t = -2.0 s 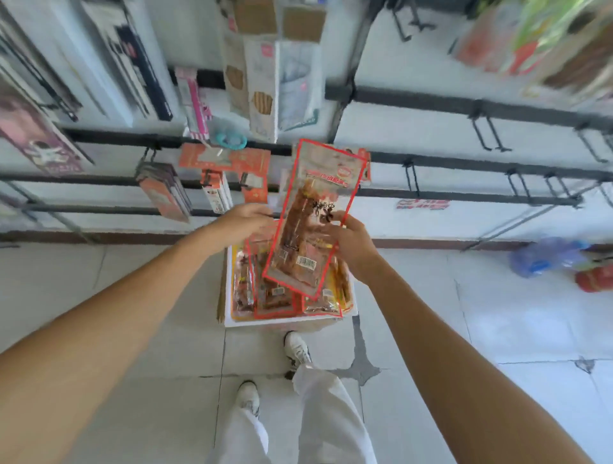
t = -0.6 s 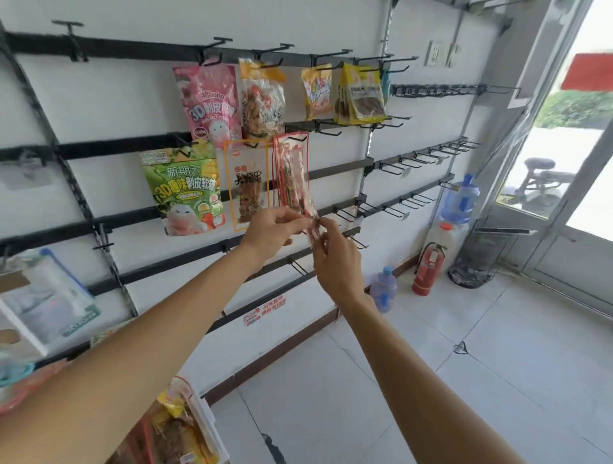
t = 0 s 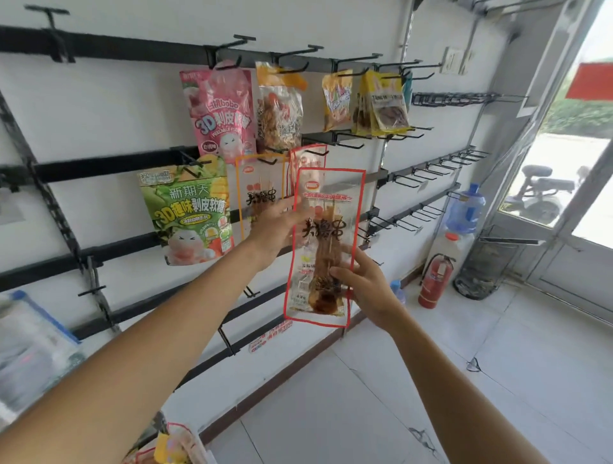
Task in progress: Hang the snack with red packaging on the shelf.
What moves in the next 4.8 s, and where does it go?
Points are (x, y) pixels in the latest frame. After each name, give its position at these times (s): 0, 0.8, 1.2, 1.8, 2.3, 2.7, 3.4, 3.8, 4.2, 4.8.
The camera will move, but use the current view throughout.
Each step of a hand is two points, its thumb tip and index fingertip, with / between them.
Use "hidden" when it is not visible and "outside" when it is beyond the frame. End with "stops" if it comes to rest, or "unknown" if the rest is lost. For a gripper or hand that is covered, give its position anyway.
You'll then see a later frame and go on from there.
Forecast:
red-edged clear snack packet: (324, 247) (326, 215) (321, 201) (315, 198) (302, 203) (301, 191) (307, 193) stops
left hand: (314, 210)/(305, 202) (328, 177)/(328, 176) (322, 171)/(311, 144) (315, 183)/(315, 159) (307, 193)/(305, 163) (310, 213)/(306, 192) (241, 384)/(208, 355) outside outside outside
right hand: (333, 273)/(331, 251) (346, 172)/(345, 173) (338, 156)/(338, 158) (325, 155)/(324, 157) (320, 187)/(314, 179) (323, 202)/(312, 186) (274, 351)/(238, 325) (187, 459)/(162, 436) outside outside

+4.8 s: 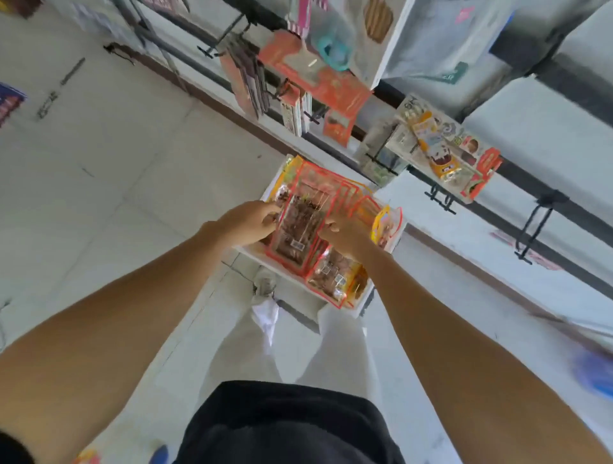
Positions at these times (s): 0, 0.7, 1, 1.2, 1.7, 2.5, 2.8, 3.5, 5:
red-edged clear snack packet: (302, 222) (293, 214) (322, 210) (336, 219) (461, 361) outside outside outside hidden
left hand: (272, 222)/(280, 211) (275, 240)/(285, 227) (273, 223)/(285, 216) (294, 214)/(304, 207) (419, 347)/(424, 335) unknown
right hand: (321, 231)/(327, 221) (301, 235)/(300, 233) (326, 236)/(322, 231) (340, 246)/(339, 240) (464, 391)/(456, 393) outside outside unknown

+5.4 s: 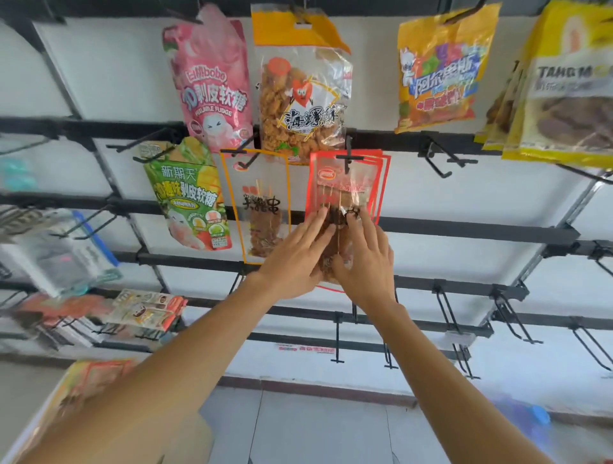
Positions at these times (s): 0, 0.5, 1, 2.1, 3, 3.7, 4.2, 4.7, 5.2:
red-edged clear snack packet: hidden hidden outside (117, 427) (91, 419) (52, 444) outside (217, 427) (227, 340)
left hand: (320, 267)/(331, 224) (179, 361)/(197, 321) outside/(12, 430) (70, 440)/(91, 421) (54, 424)/(68, 423) (59, 425)/(65, 415) (142, 449)/(132, 451) (198, 366)/(211, 375) (242, 307)/(232, 300)
right hand: (340, 257)/(350, 217) (217, 347)/(233, 317) (20, 456)/(40, 415) (106, 443)/(138, 419) (86, 443)/(82, 444) outside outside/(157, 453) outside/(241, 435) (260, 397)/(254, 377)

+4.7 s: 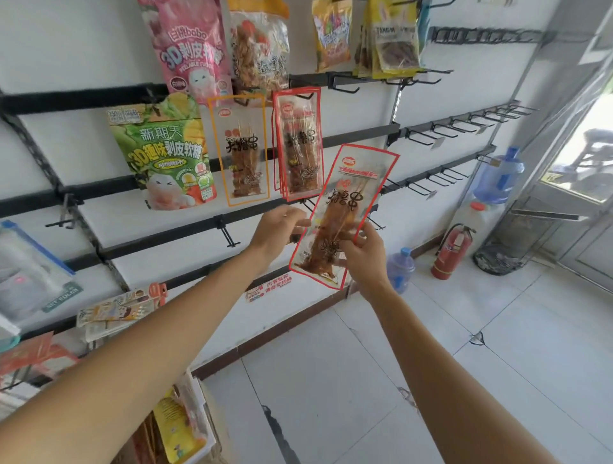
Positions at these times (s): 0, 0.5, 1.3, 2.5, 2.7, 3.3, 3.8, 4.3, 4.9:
red-edged clear snack packet: (342, 216) (311, 197) (311, 158) (298, 145) (300, 142) stops
left hand: (304, 212)/(309, 218) (306, 177)/(300, 175) (296, 150)/(294, 146) (284, 144)/(292, 115) (292, 161)/(296, 138) (240, 279)/(231, 256) (110, 400)/(97, 383) (73, 438)/(63, 417) outside/(77, 453)
right hand: (347, 248)/(343, 231) (327, 233)/(321, 222) (316, 124)/(318, 127) (312, 146)/(309, 123) (315, 156)/(312, 137) (269, 270)/(255, 247) (142, 368)/(131, 341) (106, 423)/(89, 396) (118, 443)/(118, 417)

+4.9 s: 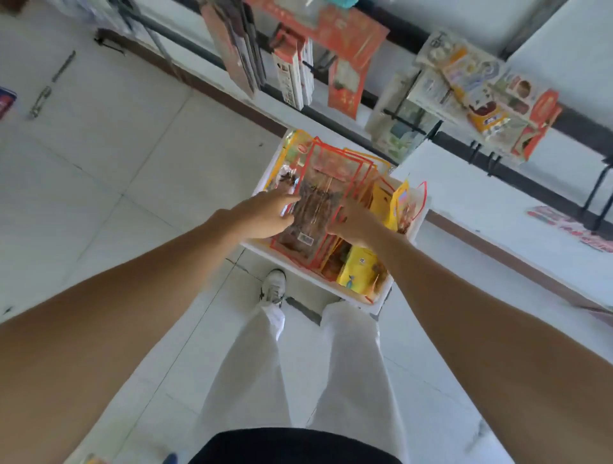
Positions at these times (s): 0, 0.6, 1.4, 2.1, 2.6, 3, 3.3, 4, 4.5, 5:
left hand: (291, 217)/(299, 197) (284, 215)/(292, 200) (278, 207)/(289, 199) unknown
right hand: (326, 229)/(339, 199) (322, 212)/(348, 204) (321, 225)/(317, 213) unknown

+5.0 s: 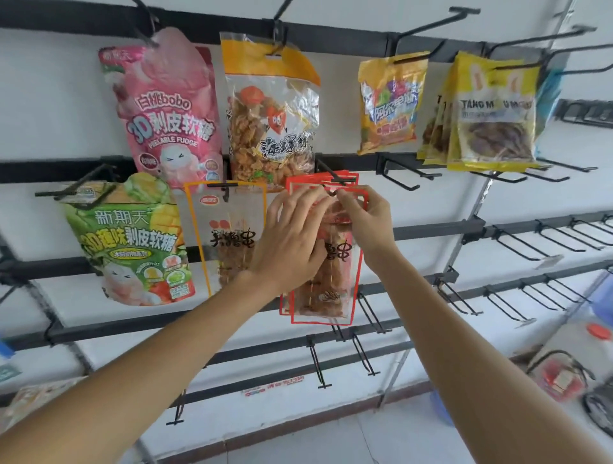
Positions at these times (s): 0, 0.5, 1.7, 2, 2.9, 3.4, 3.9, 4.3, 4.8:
left hand: (317, 239)/(325, 198) (319, 259)/(314, 202) outside/(113, 400) outside outside outside outside outside outside
right hand: (341, 192)/(339, 195) (334, 214)/(354, 199) (169, 453)/(178, 379) outside outside outside outside outside outside

